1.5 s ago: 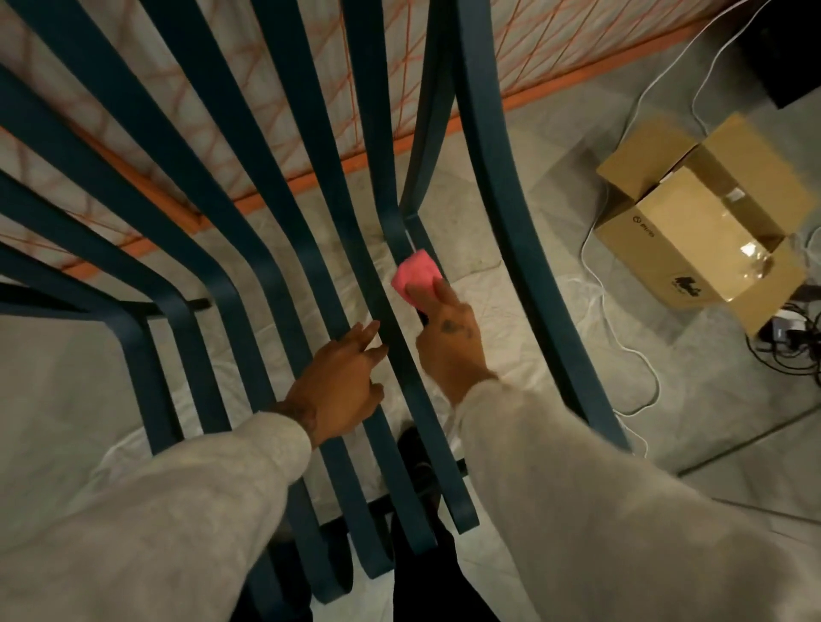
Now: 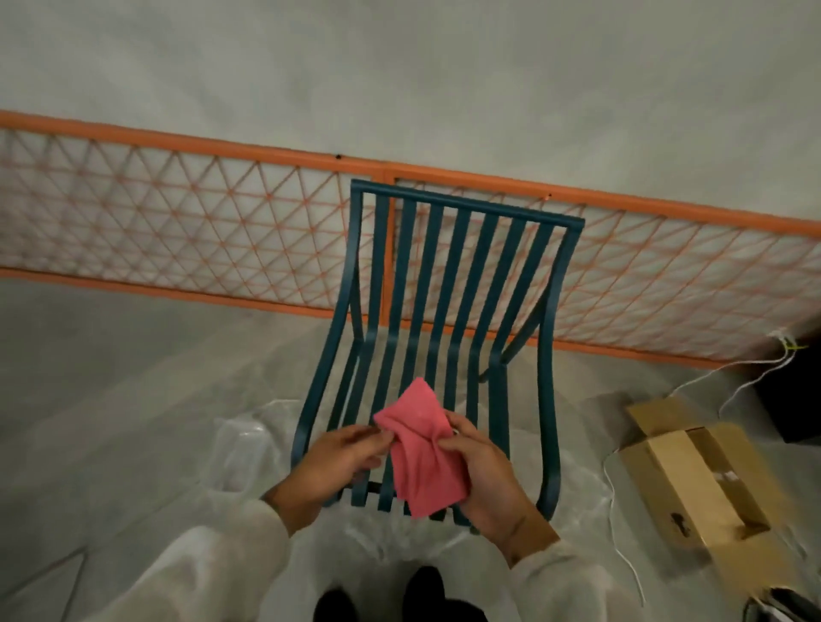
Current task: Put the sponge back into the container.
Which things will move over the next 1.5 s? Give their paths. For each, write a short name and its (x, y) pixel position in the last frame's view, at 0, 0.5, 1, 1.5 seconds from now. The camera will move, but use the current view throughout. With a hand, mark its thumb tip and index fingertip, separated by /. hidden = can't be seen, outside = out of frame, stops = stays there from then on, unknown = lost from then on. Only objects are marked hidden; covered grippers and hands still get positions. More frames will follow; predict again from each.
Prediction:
pink sponge cloth: (422, 449) (352, 464) (252, 437) (171, 452)
left hand: (397, 430)/(398, 440) (327, 458)/(328, 435) (234, 438)/(230, 411) (143, 461)/(156, 431)
right hand: (438, 444)/(424, 418) (354, 441)/(351, 435) (267, 422)/(265, 410) (180, 463)/(201, 435)

